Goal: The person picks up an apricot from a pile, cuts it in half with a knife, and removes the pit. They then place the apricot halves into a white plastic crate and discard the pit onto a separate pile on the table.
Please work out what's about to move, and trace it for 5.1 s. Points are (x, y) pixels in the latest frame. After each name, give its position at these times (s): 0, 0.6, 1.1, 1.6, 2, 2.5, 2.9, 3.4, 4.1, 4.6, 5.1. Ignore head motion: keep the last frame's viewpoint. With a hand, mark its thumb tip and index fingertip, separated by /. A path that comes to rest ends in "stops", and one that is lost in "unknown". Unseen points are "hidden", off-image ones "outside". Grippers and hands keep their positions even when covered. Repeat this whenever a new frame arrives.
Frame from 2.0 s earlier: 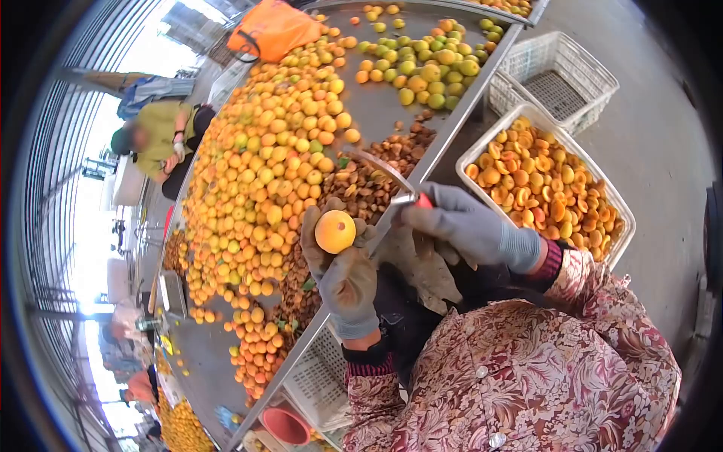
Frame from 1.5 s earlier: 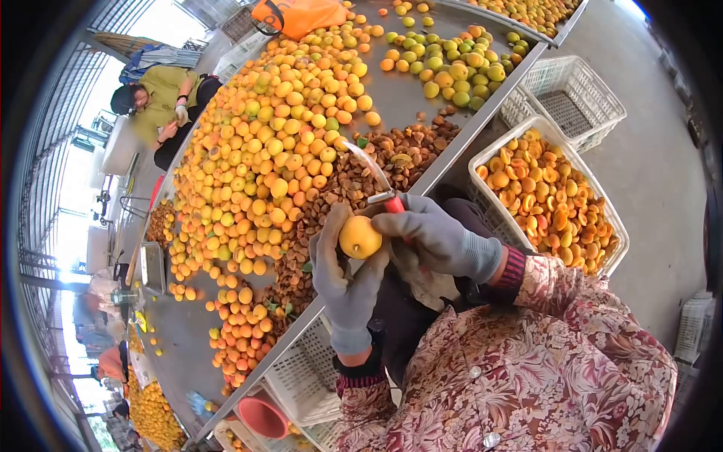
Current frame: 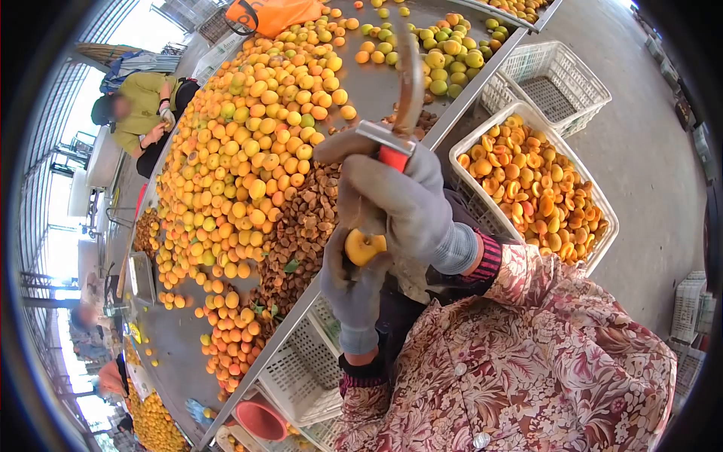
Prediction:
curved knife with red handle: (399, 139) (417, 111) (357, 189) (405, 163) (391, 266) (392, 271) (376, 258) (381, 242) (370, 245) (374, 236) (378, 234)
yellow-orange apricot: (364, 246) (352, 241) (362, 253) (339, 245) (326, 251) (331, 251) (332, 238) (345, 223) (328, 230) (339, 214) (339, 218)
left hand: (385, 253)/(351, 228) (374, 253)/(336, 218) (381, 251)/(356, 226) (362, 252)/(316, 221) (348, 258)/(304, 224) (322, 260)/(310, 223) (313, 246)/(322, 220) (319, 229)/(345, 206) (303, 230)/(341, 221) (322, 220)/(353, 209) (317, 223)/(355, 207)
right hand: (351, 169)/(332, 160) (396, 123)/(372, 119) (332, 206)/(318, 195) (398, 177)/(384, 193) (392, 284)/(401, 279) (394, 290)/(409, 281) (385, 277)/(396, 261) (379, 257)/(391, 242) (371, 264)/(378, 249) (373, 254)/(383, 249) (371, 252)/(381, 245)

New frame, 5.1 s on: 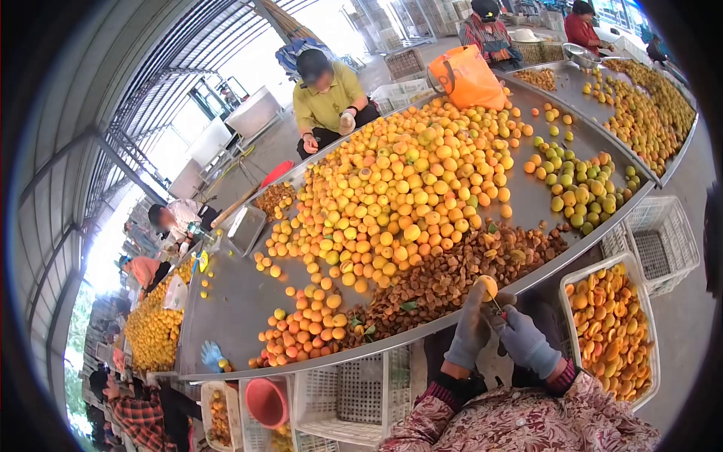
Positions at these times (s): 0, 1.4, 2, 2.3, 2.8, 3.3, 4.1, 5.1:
curved knife with red handle: (502, 313) (500, 312) (501, 321) (526, 288) (507, 273) (487, 268) hidden hidden
yellow-orange apricot: (486, 288) (494, 287) (491, 297) (501, 302) hidden hidden hidden hidden
left hand: (472, 284)/(498, 287) (476, 279)/(506, 283) (473, 279)/(499, 290) (487, 290)/(495, 290) (485, 285)/(477, 280) (464, 281)/(463, 279) (494, 283)/(477, 278) (460, 333)/(430, 325)
right hand: (492, 323)/(498, 322) (496, 323)/(506, 321) (501, 334)/(510, 329) (517, 292)/(510, 299) (489, 273)/(482, 280) (480, 273)/(470, 280) (501, 275)/(485, 262) (454, 321)/(447, 288)

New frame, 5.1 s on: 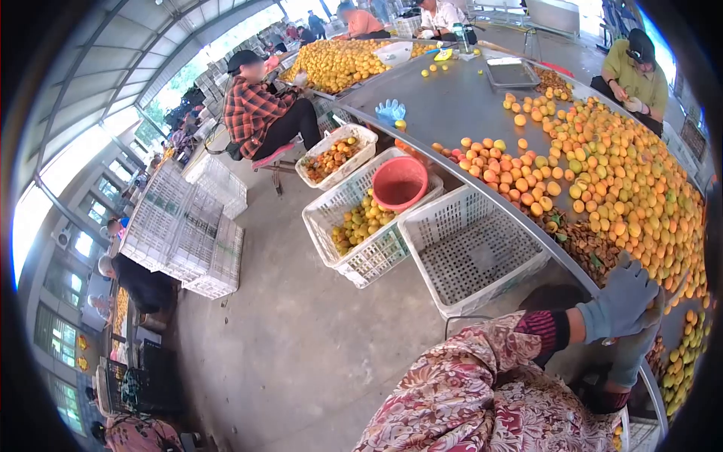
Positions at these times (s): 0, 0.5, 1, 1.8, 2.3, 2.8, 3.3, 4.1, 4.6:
curved knife with red handle: hidden hidden (671, 294) (658, 309) (662, 305) (659, 381) (643, 425) hidden (686, 362)
yellow-orange apricot: hidden hidden (659, 287) (655, 293) (654, 296) (650, 363) (648, 409) (656, 354) (653, 337)
brown apricot pit: hidden hidden hidden hidden hidden (658, 368) (648, 408) (656, 353) (653, 337)
left hand: (649, 316)/(645, 288) (657, 275)/(650, 264) (662, 272)/(658, 278) (658, 303)/(658, 292) (662, 282)/(658, 295) (647, 328)/(641, 349) (655, 397)/(659, 393) (649, 364)/(664, 346) (649, 347)/(661, 328)
right hand: (643, 307)/(656, 286) (653, 280)/(666, 266) (673, 276)/(663, 280) (659, 297)/(650, 298) (663, 296)/(657, 297) (654, 375)/(667, 365) (648, 419)/(651, 407) unknown

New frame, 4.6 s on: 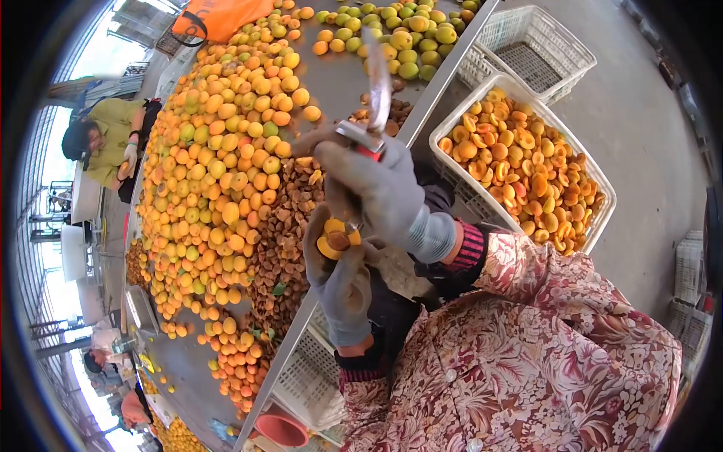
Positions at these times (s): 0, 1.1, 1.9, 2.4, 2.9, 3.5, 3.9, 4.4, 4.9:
curved knife with red handle: (371, 139) (294, 167) (330, 158) (328, 160) (315, 151) (328, 150) (325, 150) (331, 160) (326, 162)
yellow-orange apricot: (338, 240) hidden (305, 225) (303, 229) (300, 232) (304, 231) (304, 227) (305, 229) (300, 237)
brown apricot pit: (338, 240) hidden (300, 226) (299, 230) (296, 232) (298, 232) (299, 228) (300, 230) (292, 240)
left hand: (355, 250)/(323, 212) (326, 225)/(306, 215) (297, 221)/(296, 204) (295, 220)/(300, 210) (313, 226)/(275, 225) (322, 218)/(299, 213) (323, 217)/(296, 215) (312, 218)/(302, 215) (308, 227)/(287, 218)
right hand: (327, 144)/(302, 149) (281, 181)/(280, 179) (304, 169)/(303, 166) (302, 171)/(295, 167) (288, 165)/(278, 160) (302, 162)/(299, 156) (297, 163)/(296, 157) (306, 166)/(304, 163) (300, 167)/(294, 164)

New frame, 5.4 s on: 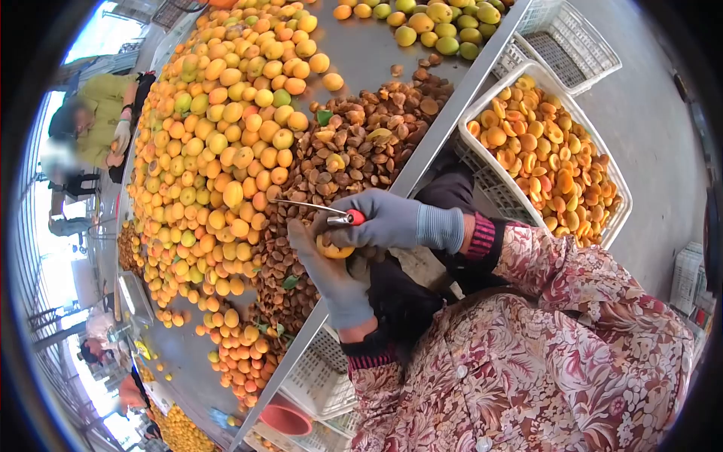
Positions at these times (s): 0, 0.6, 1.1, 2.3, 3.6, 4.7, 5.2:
curved knife with red handle: (345, 216) (349, 207) (379, 157) (596, 185) (458, 152) (648, 165) (607, 180)
yellow-orange apricot: (334, 245) (360, 249) (340, 244) hidden hidden hidden hidden
yellow apricot: hidden hidden hidden hidden (216, 227) (424, 310) (455, 303)
left hand: (295, 227)/(331, 212) (340, 230)/(340, 211) (349, 237)/(336, 218) (441, 202)/(452, 181) (228, 234)/(200, 210) (400, 338)/(417, 274) (439, 332)/(429, 268)
right hand: (333, 242)/(323, 233) (347, 229)/(337, 225) (366, 168)/(366, 178) (589, 181)/(587, 182) (438, 166)/(434, 185) (638, 181)/(547, 188) (587, 201)/(522, 206)

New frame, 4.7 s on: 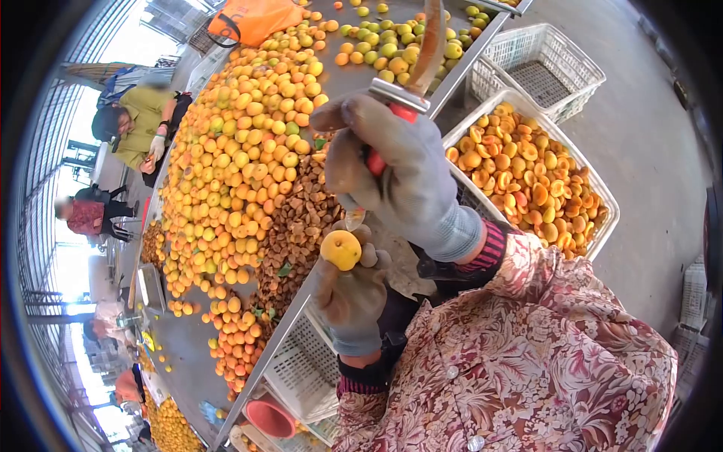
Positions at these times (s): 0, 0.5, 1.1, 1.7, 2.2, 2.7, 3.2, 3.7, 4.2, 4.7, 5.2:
curved knife with red handle: (408, 103) (400, 128) (398, 145) (396, 261) (396, 262) (389, 260) (389, 250) (379, 240) (372, 228) (369, 228) (370, 220)
yellow apricot: (340, 250) (363, 248) (359, 248) (324, 249) (333, 247) (345, 242) (353, 236) (349, 221) (339, 216) (335, 211) (328, 208)
left hand: (321, 266)/(336, 225) (348, 266)/(345, 222) (351, 257)/(340, 223) (319, 268)/(305, 229) (331, 263)/(315, 230) (331, 254)/(342, 220) (344, 244)/(352, 217) (332, 226)/(357, 200) (325, 218)/(353, 207) (325, 219)/(350, 202) (318, 214)/(344, 201)
right hand: (362, 112)/(322, 134) (359, 136)/(329, 148) (387, 128)/(358, 137) (391, 278)/(404, 280) (396, 281)/(410, 269) (390, 278)/(405, 265) (382, 265)/(406, 266) (370, 252)/(390, 254) (366, 246)/(383, 253) (360, 244)/(375, 246) (365, 242)/(380, 243)

